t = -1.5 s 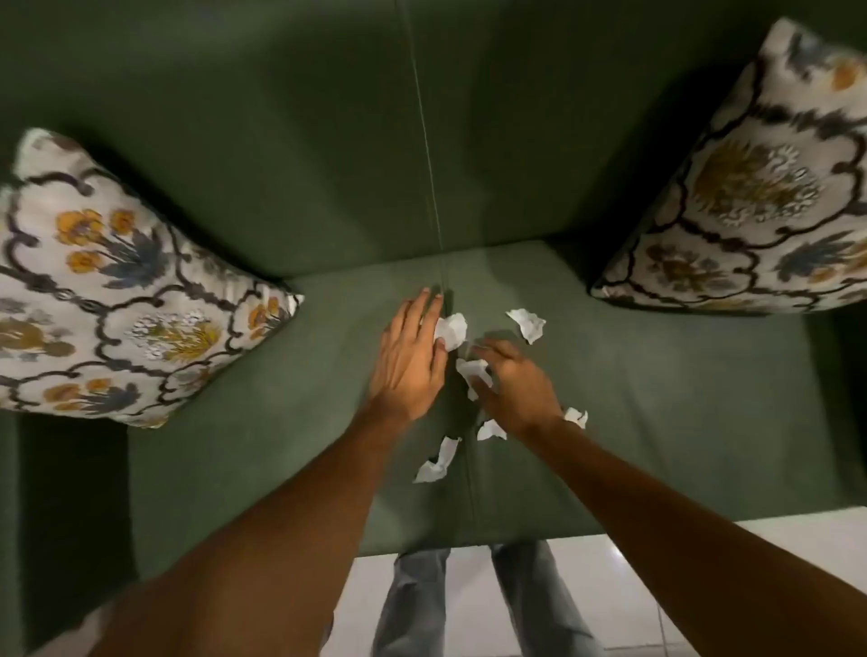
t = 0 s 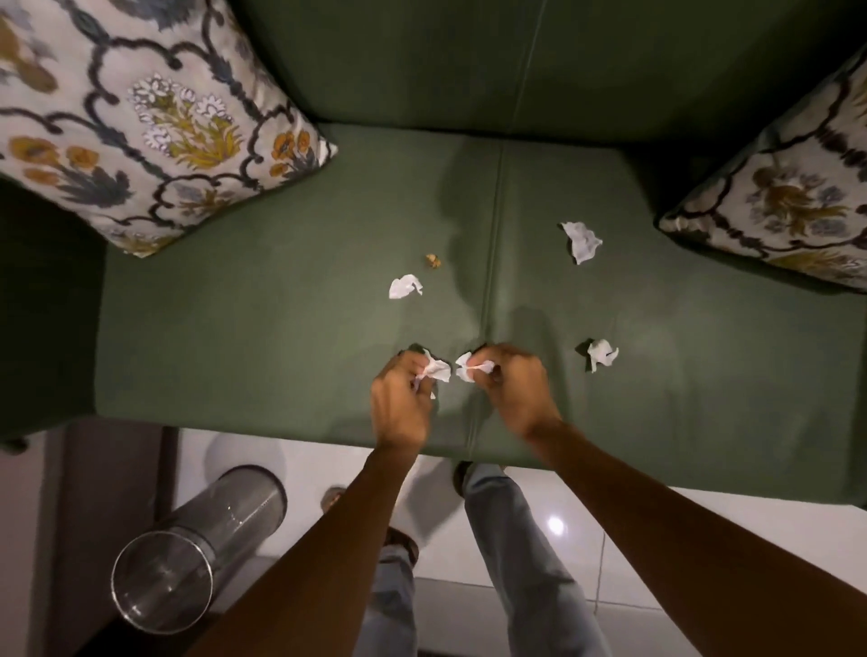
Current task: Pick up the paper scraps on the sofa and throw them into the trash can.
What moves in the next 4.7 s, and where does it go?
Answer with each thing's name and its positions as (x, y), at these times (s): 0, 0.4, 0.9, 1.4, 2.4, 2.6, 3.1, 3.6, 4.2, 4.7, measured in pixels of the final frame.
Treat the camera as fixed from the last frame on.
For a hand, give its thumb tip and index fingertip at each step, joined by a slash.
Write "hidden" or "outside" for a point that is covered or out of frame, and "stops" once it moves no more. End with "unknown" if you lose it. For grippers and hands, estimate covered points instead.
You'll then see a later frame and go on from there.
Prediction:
white paper scrap: (433, 370) (279, 492) hidden hidden hidden hidden hidden hidden hidden hidden
crumpled white paper scraps: (471, 366) (330, 455) (153, 597) hidden hidden hidden hidden hidden hidden hidden
white paper scrap: (405, 286) (405, 286) (405, 286) (405, 286) (405, 286) (405, 286) (426, 305) (446, 268) (397, 326) (259, 494)
white paper scrap: (601, 354) (601, 354) (601, 354) (601, 354) (601, 354) (601, 354) (567, 354) (564, 259) (465, 317) (294, 469)
white paper scrap: (581, 241) (581, 241) (581, 241) (581, 241) (581, 241) (581, 241) (581, 241) (576, 234) (461, 310) (286, 470)
left hand: (424, 384)/(428, 372) (292, 487)/(291, 477) (151, 637)/(150, 629) (147, 631)/(139, 601) (354, 403)/(337, 371) (419, 352)/(408, 315) (409, 322)/(424, 312) (437, 280)/(446, 275) (391, 334)/(398, 317) (256, 500)/(255, 497)
right hand: (472, 370)/(472, 368) (321, 461)/(330, 443) (149, 606)/(142, 594) (160, 619)/(152, 571) (411, 398)/(427, 355) (531, 375)/(551, 333) (568, 354)/(564, 344) (560, 253)/(567, 238) (472, 321)/(456, 300) (295, 472)/(282, 471)

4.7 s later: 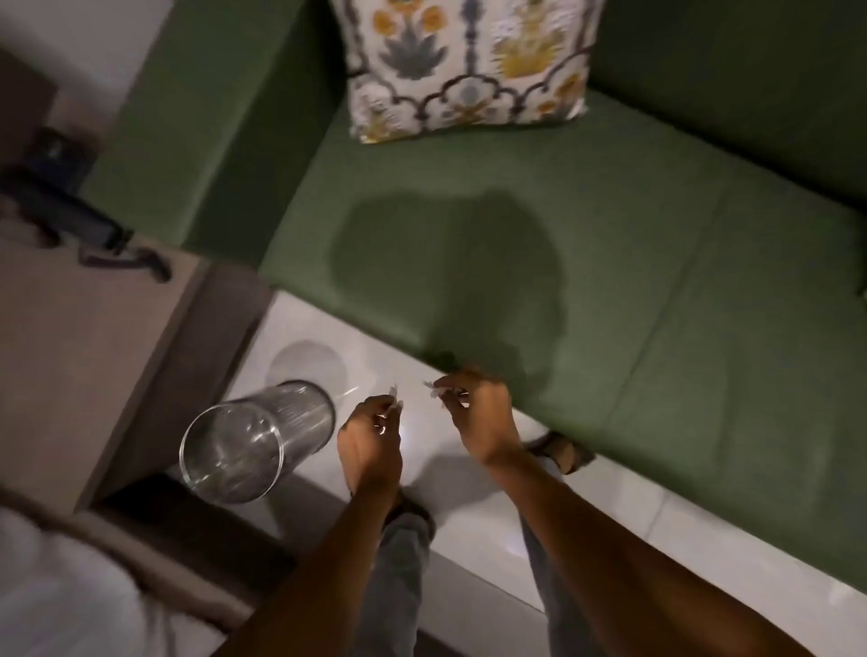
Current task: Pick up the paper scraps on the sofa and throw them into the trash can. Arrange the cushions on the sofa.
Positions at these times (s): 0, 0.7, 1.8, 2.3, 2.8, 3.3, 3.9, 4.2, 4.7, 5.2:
white paper scrap: (392, 402) (202, 459) hidden hidden hidden hidden hidden hidden hidden hidden
white paper scrap: (439, 392) (224, 452) hidden hidden hidden hidden hidden hidden hidden hidden
white paper scrap: (436, 389) (210, 448) hidden hidden hidden hidden hidden hidden hidden hidden
floral patterned cushion: (467, 54) (467, 54) (467, 54) outside outside (560, 23) stops
left hand: (396, 406)/(396, 402) (200, 474)/(202, 460) (364, 248)/(341, 248) outside/(337, 21) outside (569, 119)/(489, 137) outside outside outside outside
right hand: (447, 394)/(435, 388) (217, 464)/(223, 437) (426, 242)/(437, 220) outside outside (686, 96)/(746, 117) outside outside outside outside

